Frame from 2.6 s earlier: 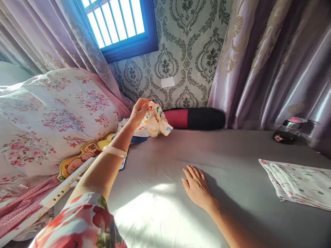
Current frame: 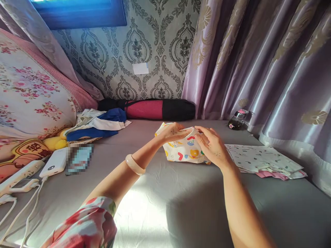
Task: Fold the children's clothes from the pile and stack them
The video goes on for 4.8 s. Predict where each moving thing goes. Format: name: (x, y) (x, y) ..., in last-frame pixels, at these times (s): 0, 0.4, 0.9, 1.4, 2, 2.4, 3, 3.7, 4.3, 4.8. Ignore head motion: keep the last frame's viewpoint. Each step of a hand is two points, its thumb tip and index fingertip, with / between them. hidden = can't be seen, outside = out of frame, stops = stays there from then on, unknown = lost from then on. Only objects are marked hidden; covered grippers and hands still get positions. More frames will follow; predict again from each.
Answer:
white child's shirt with colorful letters: (185, 147) (186, 145) (188, 143) (188, 143) (186, 149) (186, 150) (185, 145) (186, 145) (179, 146) (163, 125)
left hand: (191, 132)/(180, 138) (185, 121)/(182, 122) unknown
right hand: (196, 135)/(193, 129) (200, 134)/(197, 134) (201, 134)/(198, 134) (203, 136)/(199, 138) (198, 138)/(195, 138) (198, 136)/(195, 137) (203, 134)/(200, 135) (206, 133)/(204, 134) (199, 134)/(196, 135) (188, 106)/(191, 111)

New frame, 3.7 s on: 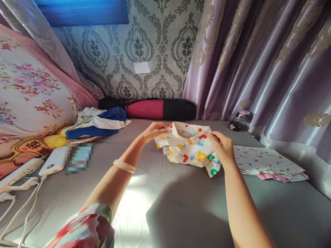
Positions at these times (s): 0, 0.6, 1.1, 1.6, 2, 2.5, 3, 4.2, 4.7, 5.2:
white child's shirt with colorful letters: (187, 146) (180, 147) (165, 126) (165, 120) (170, 110) (167, 112) (163, 122) (165, 166) (168, 166) (168, 170)
left hand: (171, 131)/(171, 132) (161, 129)/(161, 130) (133, 96)/(133, 98) (134, 78)/(136, 82) (138, 81)/(140, 82) (134, 80)/(140, 78) (113, 75)/(118, 72) (147, 124)/(149, 123) (151, 130)/(153, 129) (156, 130)/(157, 132)
right hand: (208, 134)/(206, 135) (200, 135)/(198, 135) (190, 106)/(193, 111) (200, 71)/(197, 77) (192, 78)/(193, 85) (197, 79)/(194, 83) (208, 78)/(203, 81) (185, 123)/(184, 124) (183, 130)/(181, 131) (178, 131)/(178, 134)

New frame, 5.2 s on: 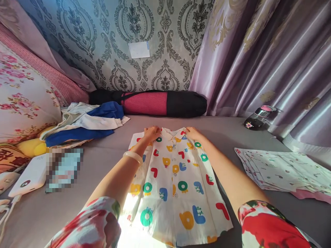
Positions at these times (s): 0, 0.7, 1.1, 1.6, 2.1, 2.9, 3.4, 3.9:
white child's shirt with colorful letters: (174, 178) (173, 178) (172, 176) (172, 176) (172, 176) (171, 172) stops
left hand: (159, 130)/(159, 132) (161, 132)/(157, 134) (146, 132)/(141, 137) (136, 138)/(133, 137) (138, 139)/(132, 140) (138, 144)/(136, 146) (134, 144)/(134, 147) (133, 144)/(134, 146)
right hand: (185, 131)/(185, 135) (186, 132)/(188, 134) (199, 131)/(200, 140) (198, 140)/(197, 138) (204, 135)/(209, 139) (220, 142)/(218, 145) (212, 145)/(214, 138) (216, 146)/(218, 139)

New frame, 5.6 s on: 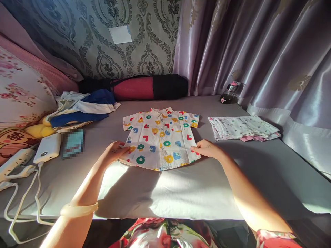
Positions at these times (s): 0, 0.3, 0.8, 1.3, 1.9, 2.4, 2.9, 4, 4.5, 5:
white child's shirt with colorful letters: (161, 136) (162, 138) (161, 139) (160, 139) (159, 137) (159, 138) (161, 136) (158, 139) (155, 139) (153, 142)
left hand: (131, 148)/(126, 149) (142, 139)/(140, 137) (181, 124)/(180, 120) (183, 116)/(181, 112) (188, 117)/(187, 115) (206, 121)/(198, 121) unknown
right hand: (190, 149)/(200, 154) (190, 147)/(200, 153) (192, 145)/(197, 152) (194, 146)/(196, 152) (193, 145)/(195, 152) (193, 147)/(196, 152) (192, 148)/(194, 149) (182, 150)/(179, 137) (181, 153)/(179, 141) unknown

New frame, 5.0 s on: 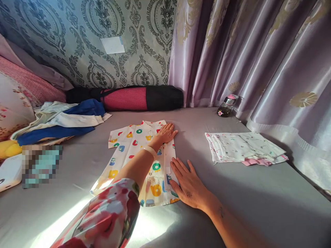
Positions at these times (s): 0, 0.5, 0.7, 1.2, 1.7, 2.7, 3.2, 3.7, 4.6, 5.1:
left hand: (177, 131)/(174, 126) (170, 134)/(167, 126) (165, 138)/(161, 130) (160, 137)/(155, 128) (157, 135)/(152, 134) (158, 139)/(163, 137) (159, 140)/(163, 138) (159, 152)/(158, 142) (148, 150)/(144, 143) (145, 149)/(138, 142)

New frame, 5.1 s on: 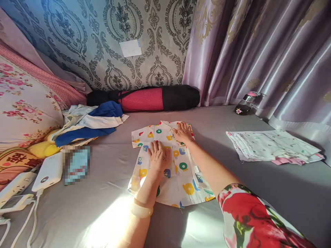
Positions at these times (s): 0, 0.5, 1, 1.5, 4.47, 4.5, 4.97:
left hand: (168, 149)/(159, 143) (168, 149)/(158, 142) (168, 149)/(157, 142) (168, 149)/(157, 142) (141, 150)/(141, 152) (141, 150)/(141, 152) (142, 153)/(139, 161)
right hand: (175, 128)/(179, 124) (171, 130)/(175, 125) (179, 134)/(180, 128) (180, 138)/(182, 132) (152, 129)/(152, 127) (150, 128)/(149, 128) (130, 145)/(132, 139)

